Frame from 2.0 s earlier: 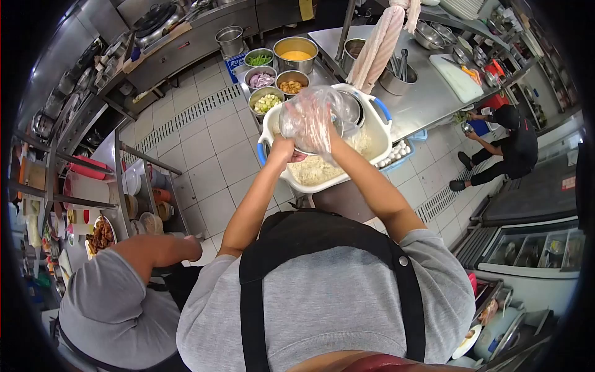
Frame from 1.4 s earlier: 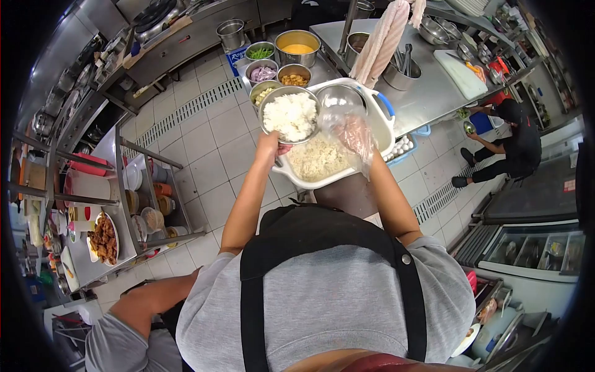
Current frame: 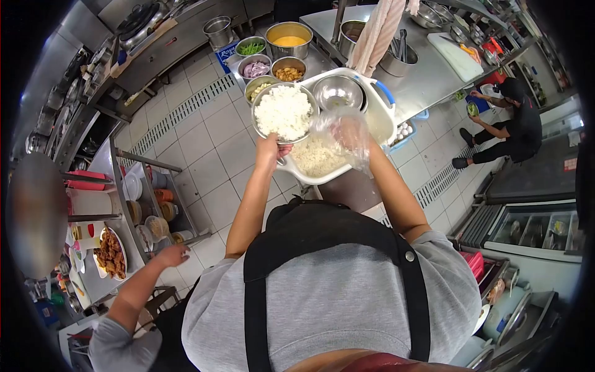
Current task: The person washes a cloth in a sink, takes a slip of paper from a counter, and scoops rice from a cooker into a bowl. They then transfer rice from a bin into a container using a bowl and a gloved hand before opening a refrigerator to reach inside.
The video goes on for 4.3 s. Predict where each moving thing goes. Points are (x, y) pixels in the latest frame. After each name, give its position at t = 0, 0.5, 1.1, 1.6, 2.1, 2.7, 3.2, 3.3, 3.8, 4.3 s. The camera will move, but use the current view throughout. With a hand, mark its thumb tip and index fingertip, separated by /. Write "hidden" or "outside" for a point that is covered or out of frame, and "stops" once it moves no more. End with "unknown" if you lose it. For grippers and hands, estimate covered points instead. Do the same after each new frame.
steel bowl of rice: (284, 113) (281, 107) (276, 103) (281, 116) (312, 135) (412, 117) (414, 89) stops
left hand: (276, 133)/(285, 135) (271, 127)/(277, 125) (273, 125)/(278, 122) (282, 135)/(288, 137) (311, 157)/(314, 157) (416, 133)/(418, 133) (423, 121)/(421, 120) (434, 133)/(425, 120) (422, 124)/(421, 118) (333, 158)/(315, 154)
right hand: (326, 132)/(325, 116) (318, 172)/(317, 163) (320, 169)/(320, 161) (291, 116)/(288, 98) (427, 140)/(399, 120) (484, 228)/(478, 220) (459, 145)/(451, 146) (451, 136)/(444, 138) (427, 123)/(416, 124) (456, 107)/(450, 105)

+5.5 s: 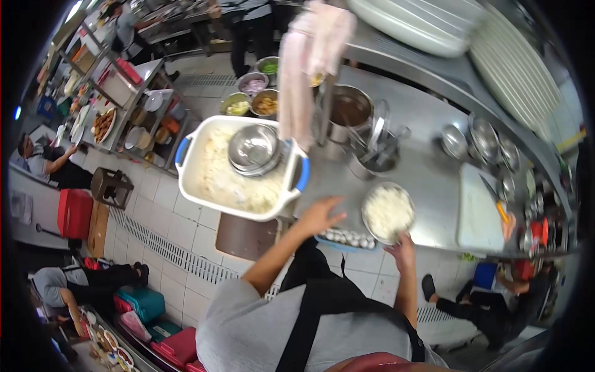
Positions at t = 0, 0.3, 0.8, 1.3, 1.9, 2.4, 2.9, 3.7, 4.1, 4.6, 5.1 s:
steel bowl of rice: (389, 213) (397, 220) (413, 203) (413, 203) hidden hidden hidden hidden hidden hidden hidden
left hand: (344, 216)/(342, 198) (309, 204)/(313, 206) (339, 238)/(347, 241) (401, 348)/(401, 344) unknown
right hand: (403, 231)/(397, 228) (408, 233)/(404, 232) (382, 263)/(377, 256) outside outside outside outside outside outside outside unknown

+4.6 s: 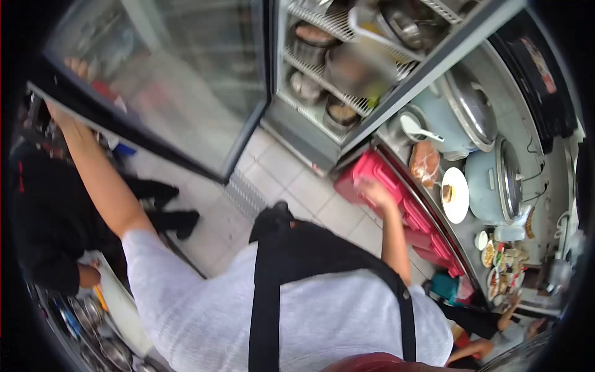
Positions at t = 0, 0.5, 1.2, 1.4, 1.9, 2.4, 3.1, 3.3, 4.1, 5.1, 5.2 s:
glass refrigerator door: (167, 79) (162, 67) (168, 18) (162, 11) outside (337, 26) (357, 19) stops
left hand: (55, 80)/(67, 63) (81, 75)/(77, 63) (54, 92)/(58, 88) (55, 87)/(61, 81) (384, 7)/(369, 8) (420, 78)/(397, 80) (339, 89)/(346, 77) (345, 121)/(338, 102) (333, 334)/(322, 337) (349, 319)/(342, 314) (346, 318)/(338, 312)
right hand: (356, 184)/(356, 180) (330, 29)/(331, 17) outside (325, 18)/(333, 6) (304, 194)/(289, 161) (387, 99)/(384, 93) (333, 93)/(328, 79) (318, 112)/(311, 99) (315, 308)/(297, 307) (381, 295)/(368, 285) (383, 288)/(371, 277)

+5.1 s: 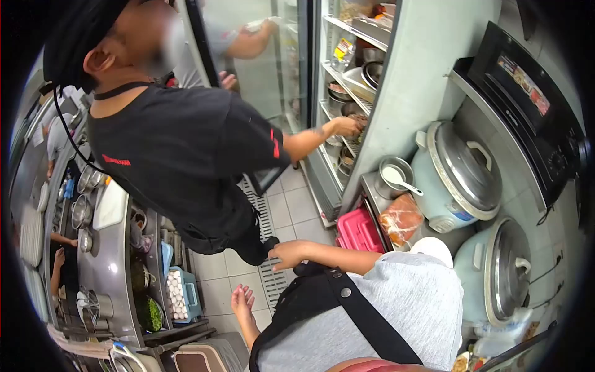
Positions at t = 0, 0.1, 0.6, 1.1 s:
left hand: (240, 290)/(240, 286) (239, 287)/(240, 283) (239, 283)/(241, 280) (230, 305)/(231, 303)
right hand: (276, 272)/(273, 259) (283, 269)/(281, 257) (291, 269)/(288, 257) (311, 185)/(325, 186)

